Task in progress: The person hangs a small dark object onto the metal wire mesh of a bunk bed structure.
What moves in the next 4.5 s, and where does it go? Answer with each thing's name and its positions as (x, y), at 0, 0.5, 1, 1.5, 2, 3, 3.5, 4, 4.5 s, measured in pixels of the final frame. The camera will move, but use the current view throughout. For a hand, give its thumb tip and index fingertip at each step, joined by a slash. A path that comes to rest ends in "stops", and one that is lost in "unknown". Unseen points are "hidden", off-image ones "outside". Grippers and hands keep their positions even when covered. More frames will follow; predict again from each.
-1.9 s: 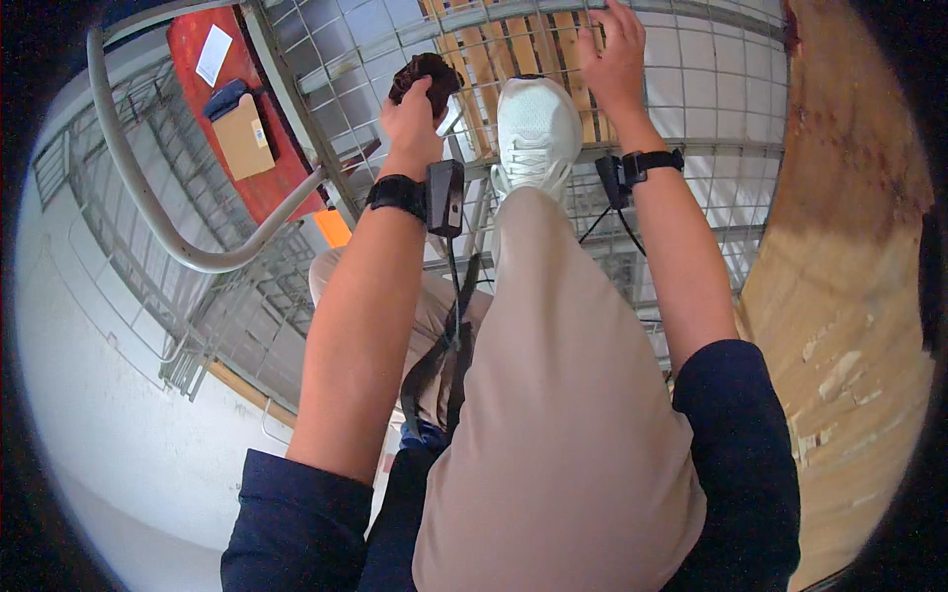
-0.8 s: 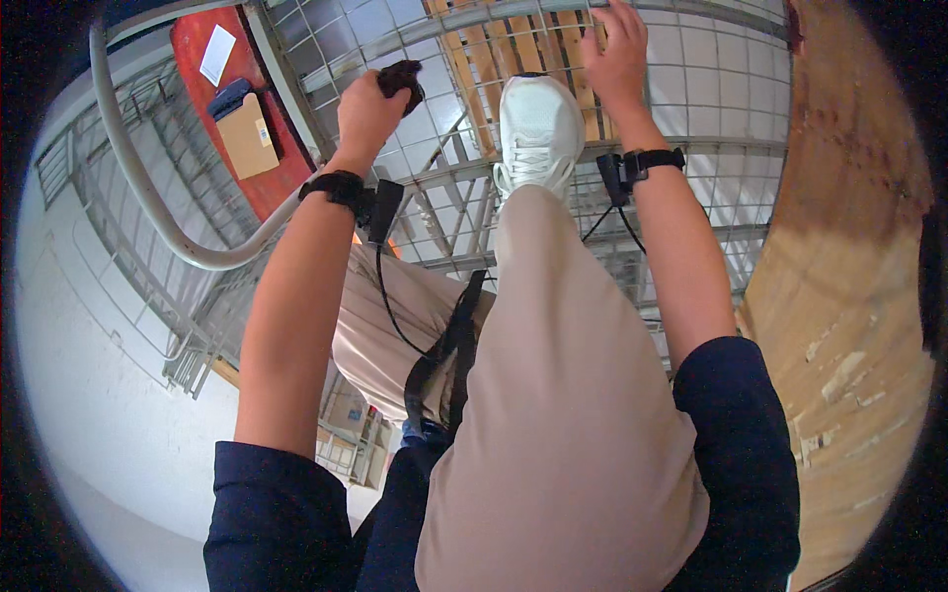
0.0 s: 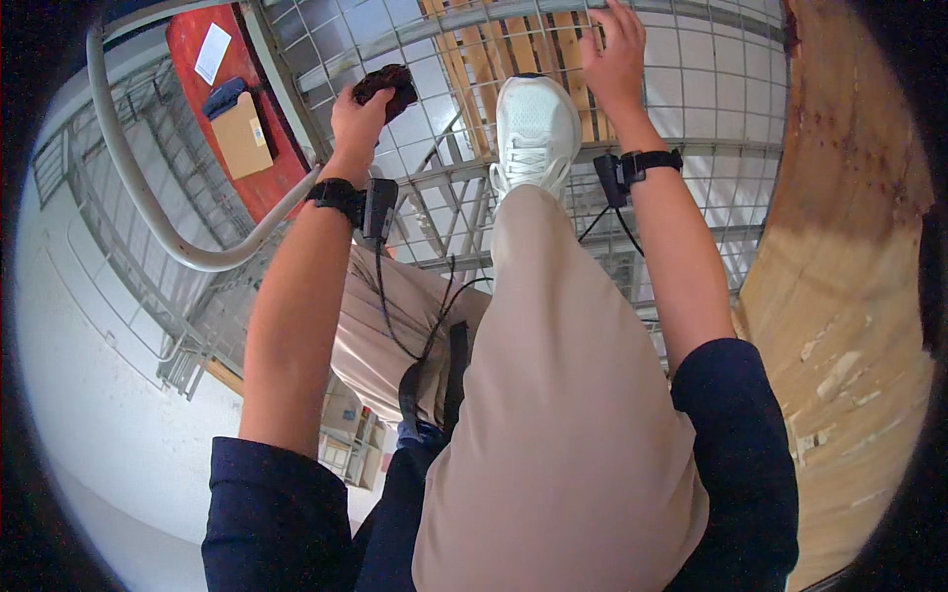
dark brown cloth: (387, 89) (363, 93) (366, 97) (373, 95) (363, 99) (354, 105) (366, 102) (356, 106) (353, 106)
left hand: (390, 91)/(373, 84) (365, 92)/(355, 98) (366, 107)/(352, 92) (365, 104)/(354, 90) (358, 108)/(350, 91) (355, 114)/(340, 104) (358, 112)/(351, 89) (344, 103)/(347, 104) (355, 118)/(340, 102)
right hand: (595, 34)/(598, 12) (599, 31)/(600, 15) (597, 29)/(605, 13) (597, 29)/(603, 10) (596, 32)/(603, 13) (597, 32)/(601, 13) (440, 73)/(434, 51) (442, 74)/(442, 54) (452, 74)/(450, 50)

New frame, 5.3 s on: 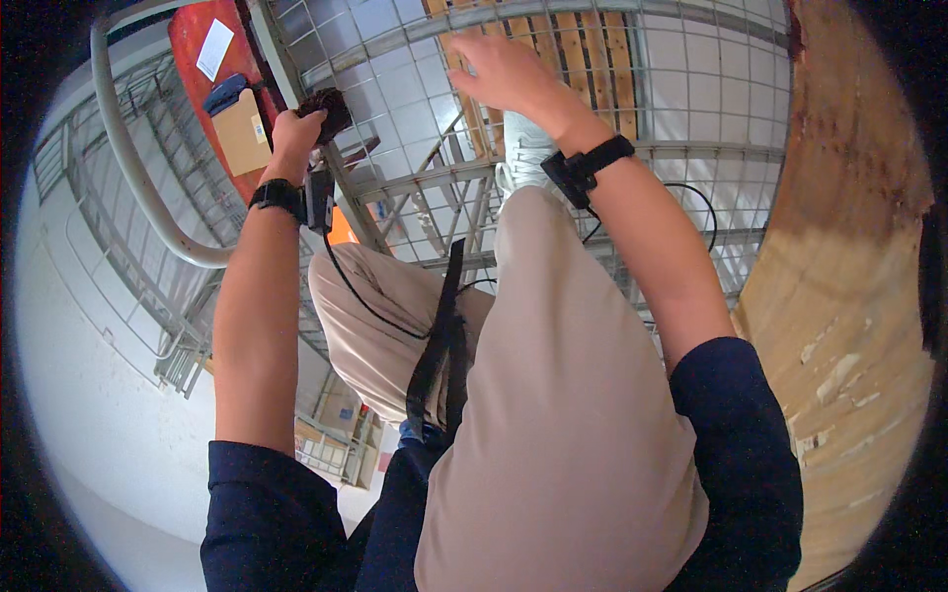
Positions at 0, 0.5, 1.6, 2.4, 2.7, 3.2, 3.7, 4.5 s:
dark brown cloth: (326, 112) (343, 111) (339, 111) (335, 112) (335, 111) (343, 112) (336, 113) (348, 147)
left hand: (318, 114)/(308, 117) (329, 117)/(332, 101) (336, 113)/(318, 103) (336, 115)/(315, 109) (336, 116)/(318, 109) (331, 122)/(337, 101) (334, 117)/(318, 109) (350, 153)/(334, 145)

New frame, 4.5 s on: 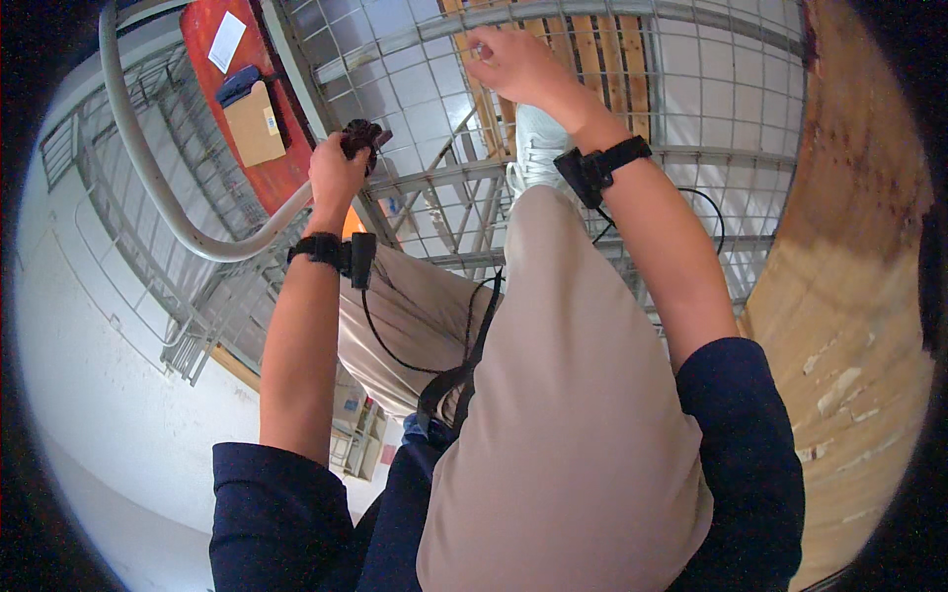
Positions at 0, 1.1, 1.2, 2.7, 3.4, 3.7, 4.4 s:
dark brown cloth: (361, 142) (373, 146) (372, 145) (376, 147) (366, 139) (357, 136) (378, 133)
left hand: (364, 148)/(347, 140) (366, 157)/(372, 140) (366, 157)/(372, 139) (365, 146)/(375, 137) (360, 137)/(358, 144) (349, 151)/(342, 139) (375, 130)/(365, 121)

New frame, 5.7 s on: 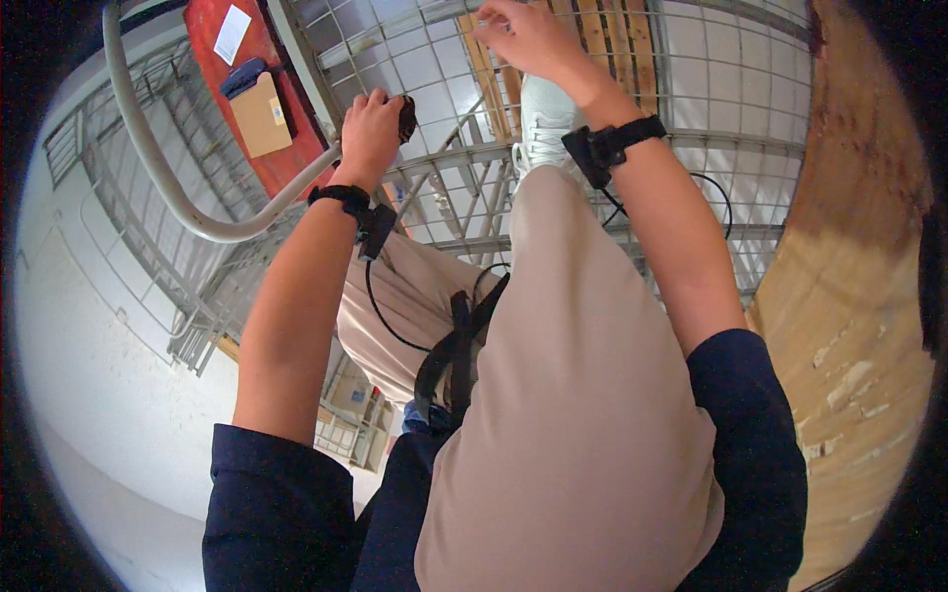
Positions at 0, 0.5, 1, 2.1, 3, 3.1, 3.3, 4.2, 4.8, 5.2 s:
left hand: (396, 124)/(395, 100) (388, 110)/(396, 117) (395, 120)/(395, 100) (393, 126)/(386, 99) (395, 112)/(394, 117) (394, 114)/(385, 118) (401, 119)/(378, 113) (392, 116)/(397, 122) (401, 119)/(391, 101) (399, 131)/(410, 125)

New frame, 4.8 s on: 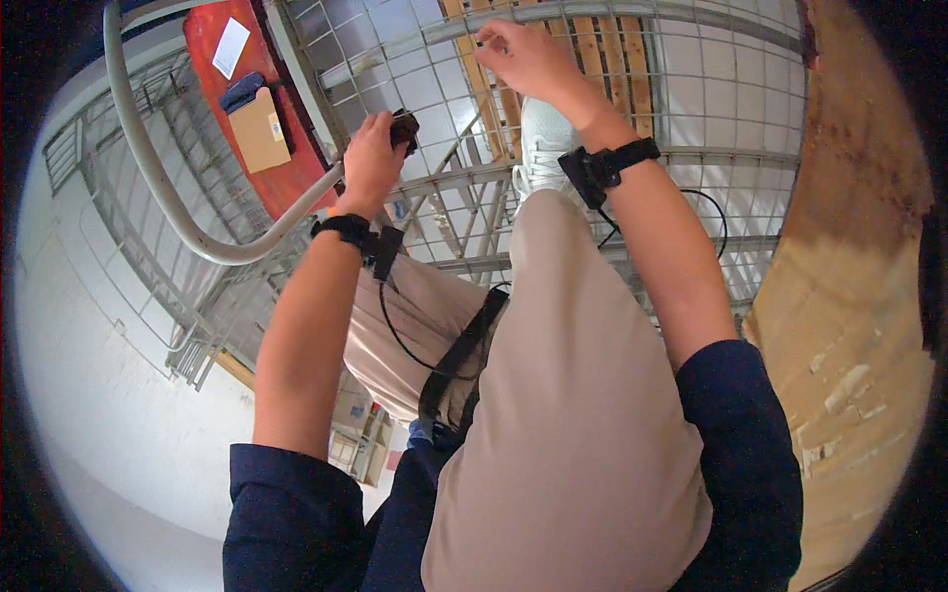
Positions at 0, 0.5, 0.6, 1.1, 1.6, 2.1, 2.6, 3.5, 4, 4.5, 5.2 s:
left hand: (400, 139)/(390, 121) (398, 152)/(409, 145) (402, 155)/(402, 135) (384, 133)/(392, 132) (400, 142)/(381, 134) (396, 137)/(381, 128) (397, 133)/(392, 132) (393, 135)/(380, 128) (392, 135)/(392, 128) (386, 129)/(380, 136) (404, 138)/(380, 132)

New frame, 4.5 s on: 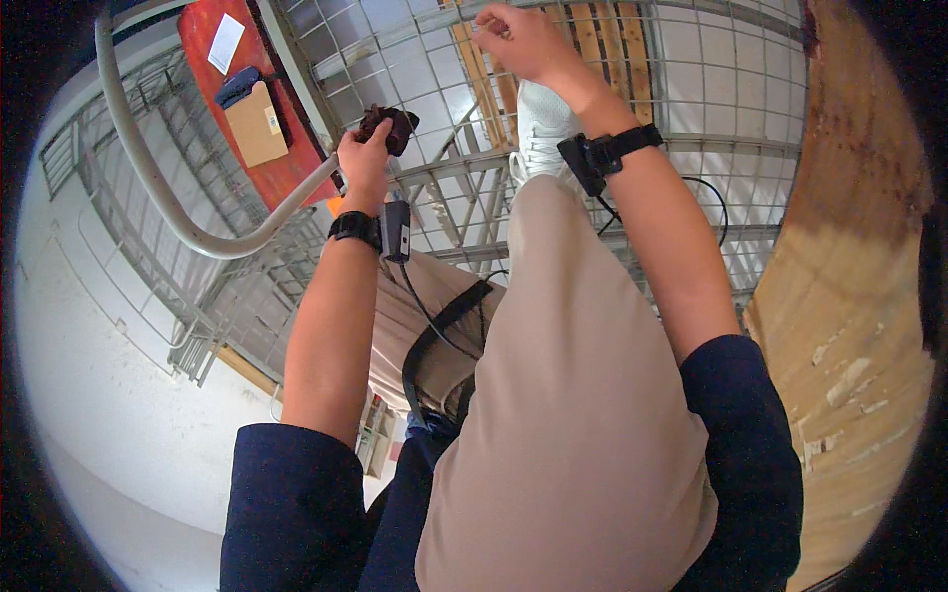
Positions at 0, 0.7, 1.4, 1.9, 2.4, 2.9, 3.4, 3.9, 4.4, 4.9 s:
dark brown cloth: (388, 129) (394, 125) (400, 123) (397, 131) (407, 112) (436, 104) (440, 117) (436, 123) (434, 118) (436, 114)
left hand: (383, 119)/(377, 125) (401, 127)/(377, 121) (388, 136)/(393, 114) (380, 129)/(399, 115) (394, 109)/(392, 107) (432, 115)/(417, 99) (425, 124)/(436, 118) (431, 133)/(431, 111) (453, 128)/(438, 114) (436, 133)/(440, 127)

